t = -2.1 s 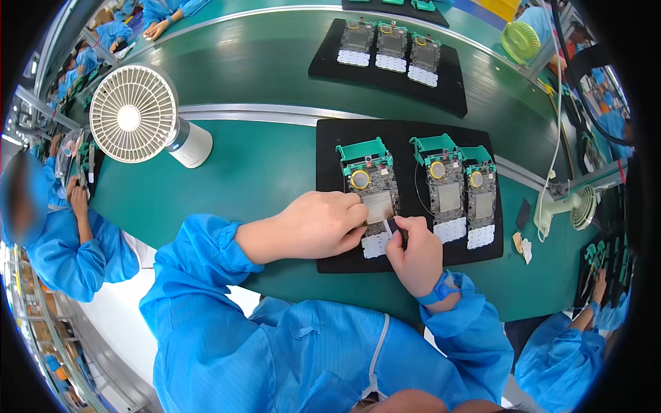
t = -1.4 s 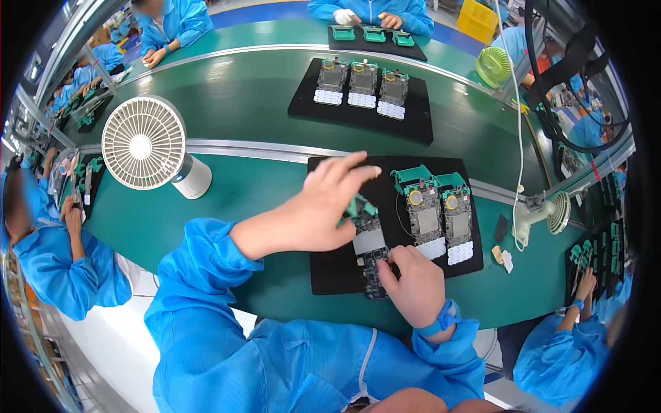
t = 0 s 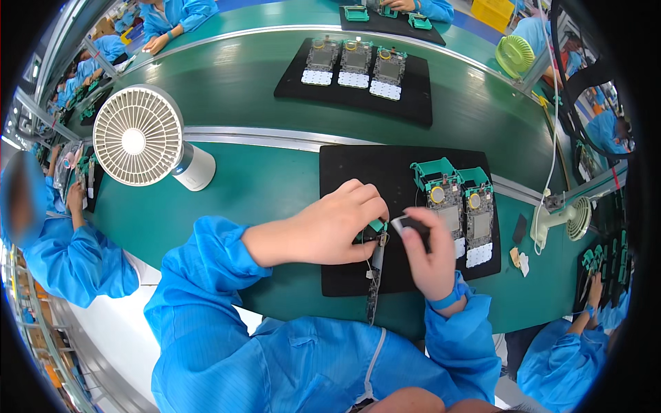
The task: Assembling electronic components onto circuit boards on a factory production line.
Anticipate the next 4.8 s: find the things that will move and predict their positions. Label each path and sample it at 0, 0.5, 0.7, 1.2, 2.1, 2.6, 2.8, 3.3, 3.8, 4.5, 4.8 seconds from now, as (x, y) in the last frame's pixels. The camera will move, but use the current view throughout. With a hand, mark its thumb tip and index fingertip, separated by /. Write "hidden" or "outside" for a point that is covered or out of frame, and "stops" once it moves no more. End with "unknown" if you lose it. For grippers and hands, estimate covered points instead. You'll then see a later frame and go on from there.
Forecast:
circuit board with green bracket: (376, 266) (371, 260) (374, 267) (374, 258) (377, 252) (376, 251) (376, 251) (375, 252) (364, 264) (382, 253) (379, 236)
small black tool with white tip: (408, 224) (382, 253) (405, 236) (400, 225) (398, 226) (398, 225) (396, 224) (392, 229) (391, 227) stops
left hand: (366, 242)/(380, 220) (357, 239)/(385, 222) (360, 241)/(385, 222) (342, 230)/(359, 197) (210, 168)/(194, 153) (213, 167)/(191, 153) (211, 167)/(191, 153) (240, 239)/(207, 201) (348, 238)/(388, 200) (362, 244)/(361, 218) (362, 246)/(374, 210)
right hand: (407, 231)/(406, 213) (367, 277)/(381, 269) (393, 252)/(402, 250) (388, 239)/(396, 240) (391, 239)/(397, 245) (392, 239)/(398, 245) (391, 238)/(397, 245) (381, 246)/(390, 246) (365, 243)/(374, 243) (378, 240)/(390, 240) (380, 241)/(390, 241)

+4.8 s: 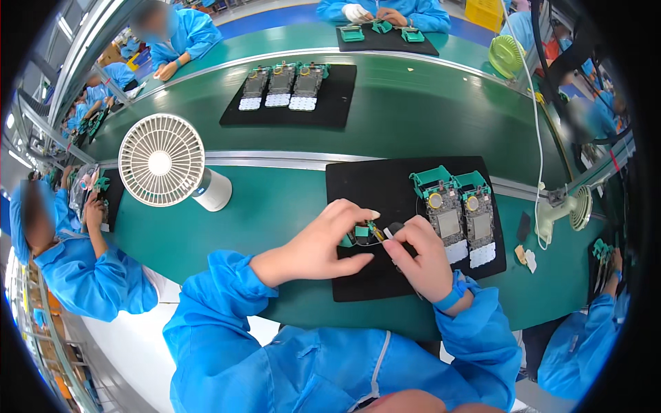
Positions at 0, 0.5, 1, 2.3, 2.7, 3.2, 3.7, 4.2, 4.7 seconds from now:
circuit board with green bracket: (384, 244) (394, 250) (367, 244) (386, 246) (390, 245) stops
small black tool with white tip: (395, 231) (388, 214) hidden (392, 248) (393, 254) (398, 253) (396, 265) stops
left hand: (368, 255)/(377, 218) (367, 240)/(369, 216) (344, 238)/(332, 218) (368, 275)/(380, 241) (371, 273)/(368, 271) (367, 279)/(366, 278) (374, 273)/(372, 270) (368, 276)/(364, 275) (374, 278)/(372, 274)
right hand: (386, 248)/(396, 248) (383, 228)/(389, 230) (421, 235)/(433, 220) (384, 271)/(391, 265) (387, 278)/(393, 272) (390, 272)/(395, 266) (393, 269)/(396, 256) stops

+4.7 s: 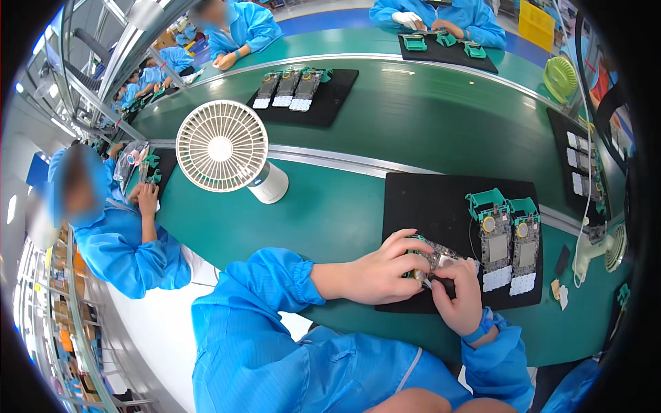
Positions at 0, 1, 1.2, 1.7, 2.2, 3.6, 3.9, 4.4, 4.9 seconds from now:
small black tool with white tip: (438, 283) (442, 263) (441, 259) (440, 260) (450, 265) (433, 292) (433, 292) (457, 289) (449, 291)
right hand: (436, 284)/(438, 274) (429, 287)/(435, 282) (426, 286)/(433, 282) (426, 284)/(434, 281) (433, 287)/(437, 280) (428, 295)/(427, 284) (427, 296)/(427, 286) (448, 291)/(448, 281) (443, 292)/(442, 283)

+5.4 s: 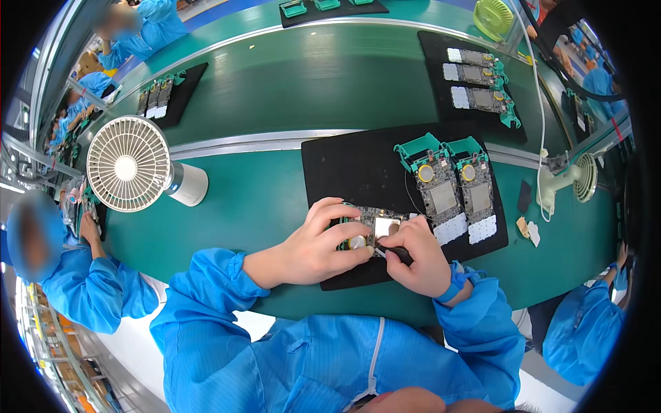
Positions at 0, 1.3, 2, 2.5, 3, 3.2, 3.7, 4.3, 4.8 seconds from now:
circuit board with green bracket: (381, 228) (372, 214) (372, 214) (372, 214) (373, 206) (371, 208) (375, 212) stops
small black tool with white tip: (393, 254) (418, 231) (418, 231) (412, 224) (379, 231) (381, 231) (379, 234) (397, 241) (383, 243)
left hand: (355, 260)/(367, 254) (225, 369)/(200, 347) (173, 400)/(198, 408) (347, 239)/(342, 235) (367, 233)/(379, 213) (368, 233)/(383, 218) (367, 233)/(382, 217) (367, 232)/(379, 223) (372, 232)/(383, 217)
right hand: (389, 257)/(385, 247) (419, 221)/(415, 215) (419, 222)/(413, 216) (408, 233)/(407, 204) (374, 237)/(377, 216) (374, 236)/(377, 215) (373, 237)/(374, 219) (398, 248)/(393, 233) (389, 255)/(385, 248)

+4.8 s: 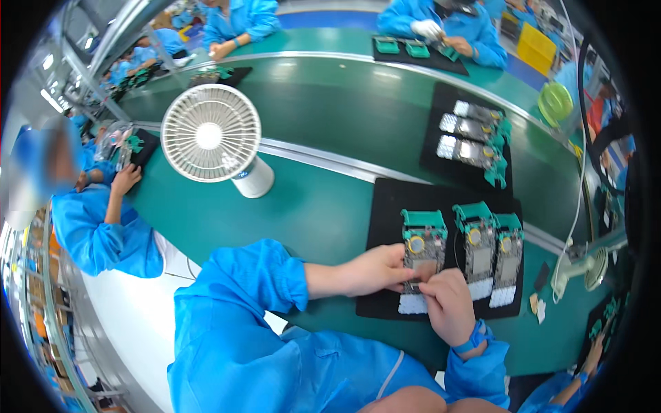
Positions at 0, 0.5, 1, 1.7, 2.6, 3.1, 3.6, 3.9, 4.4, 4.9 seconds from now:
circuit board with green bracket: (422, 261) (423, 260) (426, 261) (422, 265) (421, 263) (423, 251) (418, 249) (422, 247) (412, 243) (411, 243)
small black tool with white tip: (421, 286) (416, 288) (423, 291) (419, 294) (412, 293) (541, 260) hidden hidden hidden hidden
left hand: (413, 275)/(425, 264) (413, 274)/(418, 266) (418, 276)/(422, 266) (412, 278)/(413, 270) (405, 285)/(425, 263) (408, 269)/(429, 246) (404, 256)/(417, 245) (409, 254)/(421, 245) (403, 248)/(403, 240) (454, 308)/(457, 280)
right hand: (423, 298)/(423, 291) (420, 304)/(419, 297) (429, 301)/(428, 296) (423, 309)/(418, 301) (418, 309)/(414, 299) (544, 265)/(544, 254) (532, 264)/(532, 264) (533, 266)/(531, 276) (535, 271)/(534, 279) (531, 273)/(531, 267)

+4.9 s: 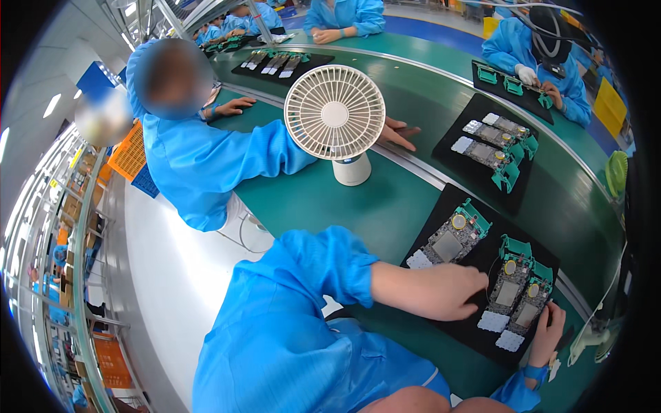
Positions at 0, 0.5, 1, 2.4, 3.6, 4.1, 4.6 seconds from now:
circuit board with green bracket: (508, 284) (510, 285) (494, 281) (488, 281) (496, 289) stops
left hand: (471, 307)/(481, 283) (492, 299)/(490, 283) (479, 286)/(480, 278) (470, 249)/(473, 193) (473, 306)/(478, 291) (467, 311)/(471, 298) (466, 309)/(467, 299)
right hand: (548, 312)/(550, 307) (549, 309)/(544, 308) (551, 310)/(545, 314) (512, 318)/(543, 294) (503, 321)/(515, 301) (502, 321)/(511, 304) (500, 321)/(510, 302)

